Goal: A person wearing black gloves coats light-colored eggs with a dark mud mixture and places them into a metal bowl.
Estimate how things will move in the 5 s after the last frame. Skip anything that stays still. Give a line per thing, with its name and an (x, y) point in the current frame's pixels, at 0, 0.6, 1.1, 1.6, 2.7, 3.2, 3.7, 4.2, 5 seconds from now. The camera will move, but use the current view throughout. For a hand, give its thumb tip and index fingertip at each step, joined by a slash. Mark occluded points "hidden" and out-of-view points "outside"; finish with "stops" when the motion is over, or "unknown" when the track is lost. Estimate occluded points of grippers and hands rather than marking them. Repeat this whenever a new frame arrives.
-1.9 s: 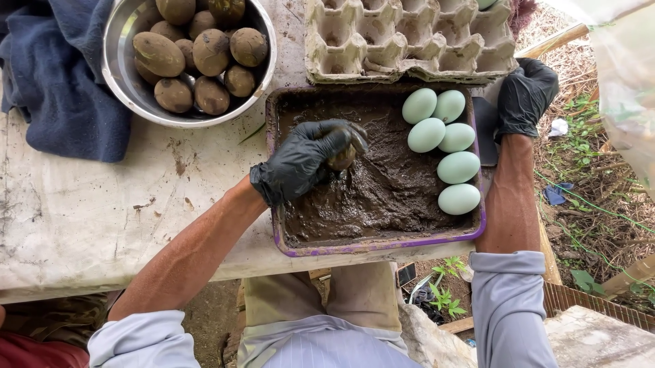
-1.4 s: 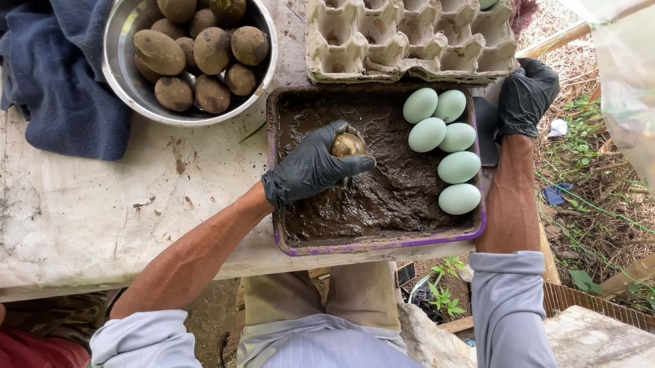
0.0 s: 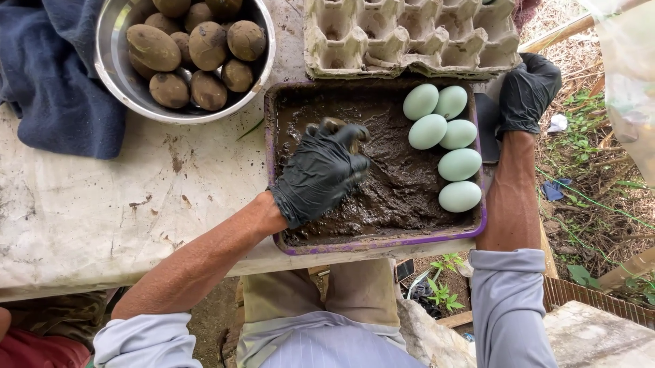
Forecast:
mud-coated egg: (343, 138) (323, 129) (340, 152) (337, 163) (346, 145) (344, 155) (338, 162) (349, 143) (349, 141)
left hand: (366, 173)/(356, 167) (339, 131)/(334, 120) (349, 170)/(345, 137) (324, 141)/(343, 141) (369, 167)/(365, 138) (346, 124)/(358, 142) (348, 125)/(354, 146) (376, 157)/(365, 143) (377, 157)/(363, 139)

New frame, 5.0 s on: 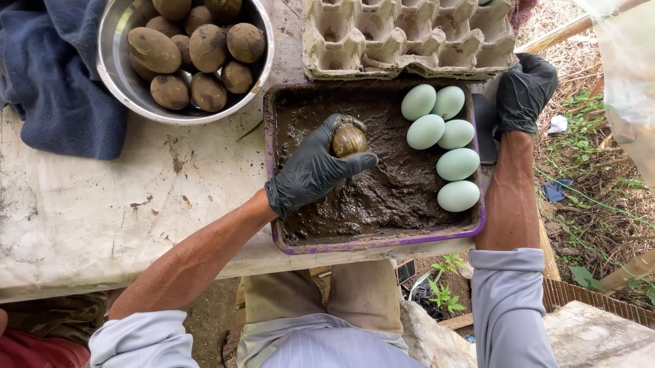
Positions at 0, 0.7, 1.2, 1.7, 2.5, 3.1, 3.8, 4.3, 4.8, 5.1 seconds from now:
mud-coated egg: (349, 141) (333, 149) (345, 142) (338, 134) (337, 140) (330, 161) (334, 163) (355, 155) (352, 157) (346, 157)
left hand: (376, 157)/(362, 139) (334, 116)/(350, 132) (374, 165)/(357, 142) (362, 140)/(362, 115) (364, 148)/(366, 128) (343, 125)/(344, 148) (343, 127)/(353, 154) (379, 177)/(367, 149) (353, 172)/(380, 150) (371, 162)/(355, 164)

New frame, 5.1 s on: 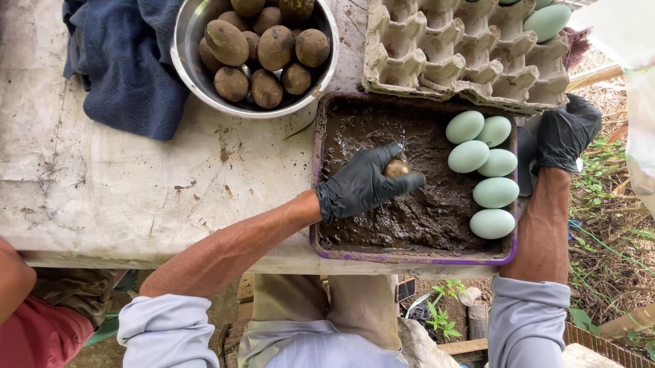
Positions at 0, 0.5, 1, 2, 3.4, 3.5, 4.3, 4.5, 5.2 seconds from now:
mud-coated egg: (396, 171) (402, 166) (395, 155) (399, 149) (393, 183) (395, 189) (405, 169) (403, 170) (408, 173)
left hand: (422, 179)/(403, 179) (415, 194)/(419, 149) (415, 165)/(420, 144) (418, 171)/(411, 149) (399, 193)/(423, 158) (390, 206)/(422, 164) (419, 192)/(429, 152) (422, 203)/(431, 157) (421, 210)/(433, 166)

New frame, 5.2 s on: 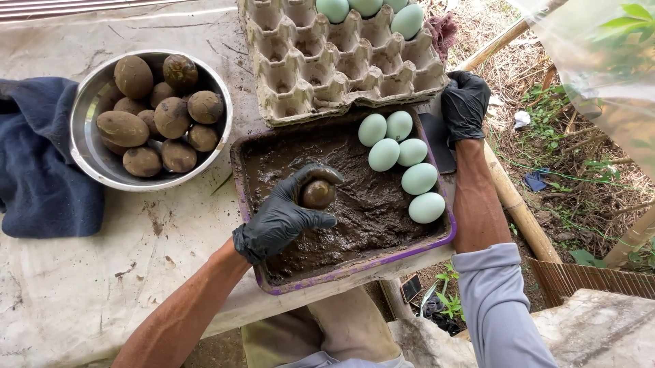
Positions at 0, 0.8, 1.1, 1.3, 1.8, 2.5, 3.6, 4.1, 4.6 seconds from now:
mud-coated egg: (318, 193) (319, 189) (299, 182) (299, 182) (300, 177) (309, 176) (151, 79) (152, 78) (149, 85)
left hand: (341, 223)/(339, 180) (324, 188)/(329, 161) (309, 174)/(314, 164) (318, 186)/(316, 168) (323, 183)/(317, 177) (325, 194)/(309, 194) (171, 84)/(148, 72) (161, 82)/(148, 81) (362, 162)/(398, 136)

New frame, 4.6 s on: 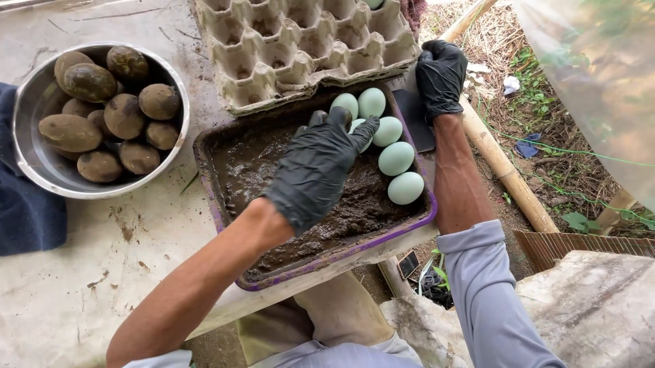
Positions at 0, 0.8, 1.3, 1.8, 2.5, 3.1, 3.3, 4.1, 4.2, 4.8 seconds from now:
pale blue-green egg: (359, 134) (317, 168) (276, 147) (282, 179) (282, 172) (287, 160) (291, 173) (280, 164) (284, 165) (288, 172)
left hand: (328, 149)/(364, 117) (325, 175)/(332, 155) (282, 157)/(286, 125) (286, 180)/(290, 175) (295, 187)/(303, 170) (274, 187)/(311, 166) (288, 190)/(312, 161) (305, 175)/(301, 169) (304, 178)/(301, 174) (307, 186)/(296, 156)

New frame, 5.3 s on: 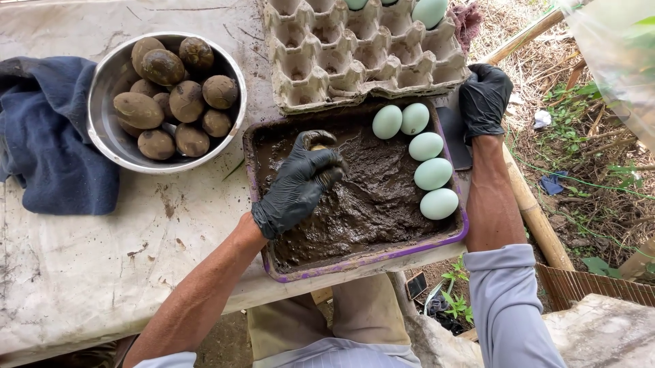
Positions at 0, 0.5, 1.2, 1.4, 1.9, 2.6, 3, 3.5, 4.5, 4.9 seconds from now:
pale blue-green egg: (321, 155) (325, 171) (325, 161) (329, 166) (320, 168) (320, 164) (324, 178) (326, 171) (326, 170) (332, 174)
left hand: (336, 173)/(346, 161) (347, 177)/(334, 174) (331, 177)/(343, 137) (347, 184)/(334, 150) (334, 161)/(337, 161) (344, 170)/(330, 159) (341, 194)/(342, 164) (341, 179)/(345, 168) (341, 181)/(339, 163) (349, 181)/(352, 152)

